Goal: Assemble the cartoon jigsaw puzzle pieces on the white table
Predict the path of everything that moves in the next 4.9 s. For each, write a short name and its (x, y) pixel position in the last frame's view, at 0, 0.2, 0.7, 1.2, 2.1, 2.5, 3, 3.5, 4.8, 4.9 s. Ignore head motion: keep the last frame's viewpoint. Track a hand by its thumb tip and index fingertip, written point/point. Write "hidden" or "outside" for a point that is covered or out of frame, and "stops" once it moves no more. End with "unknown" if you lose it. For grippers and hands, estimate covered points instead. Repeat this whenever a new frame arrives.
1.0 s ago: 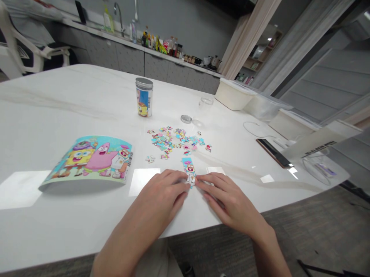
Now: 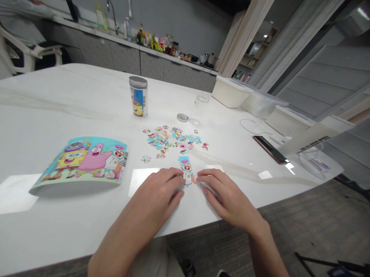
pink and white puzzle piece: hidden hidden hidden hidden (201, 156) (192, 185) stops
left hand: (180, 188)/(186, 187) (180, 187)/(186, 185) (179, 185)/(185, 180) (179, 187)/(187, 178) (181, 187)/(192, 181) stops
right hand: (206, 190)/(196, 182) (212, 180)/(205, 177) (208, 123)/(203, 124) (208, 141)/(206, 142) (202, 158)/(204, 156) (196, 188)/(196, 190) (199, 192)/(191, 185) (200, 196)/(189, 187) (201, 200)/(186, 191) (200, 201)/(186, 191)

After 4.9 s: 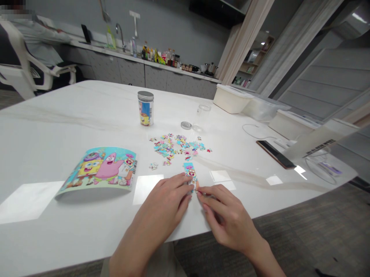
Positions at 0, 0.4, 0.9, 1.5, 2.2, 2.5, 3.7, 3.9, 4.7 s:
left hand: (189, 194)/(198, 187) (189, 194)/(198, 188) (189, 194)/(198, 188) (189, 195)/(198, 188) (189, 195)/(197, 189) (190, 195)/(198, 189) (183, 188)/(163, 164) (182, 188)/(165, 167) (156, 145)/(159, 145)
right hand: (207, 206)/(192, 197) (206, 206)/(192, 197) (207, 206)/(192, 197) (206, 207)/(193, 199) (207, 205)/(196, 196) (207, 204)/(197, 196) (199, 150)/(202, 142) (185, 146)/(187, 140) (173, 149)/(169, 146)

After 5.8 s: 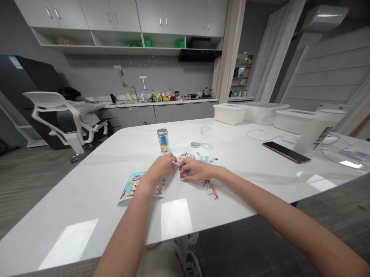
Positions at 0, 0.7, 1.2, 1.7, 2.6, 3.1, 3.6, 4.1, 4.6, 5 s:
white patterned puzzle piece: hidden (184, 157) (185, 159) (195, 181) (210, 195) (213, 198) stops
left hand: (174, 164)/(177, 165) (183, 158)/(183, 158) (185, 159)/(187, 159) (194, 179)/(193, 178) (210, 196)/(209, 197) (213, 214)/(214, 209) (211, 214)/(213, 205) (210, 212)/(214, 205) (210, 211)/(216, 207) (206, 205)/(208, 196)
right hand: (184, 180)/(182, 179) (184, 161)/(188, 157) (188, 162)/(186, 158) (191, 160)/(191, 158) (194, 160)/(192, 159) (200, 162)/(198, 163) (228, 205)/(213, 198) (227, 204)/(215, 198) (226, 204)/(217, 201) (226, 204)/(217, 201)

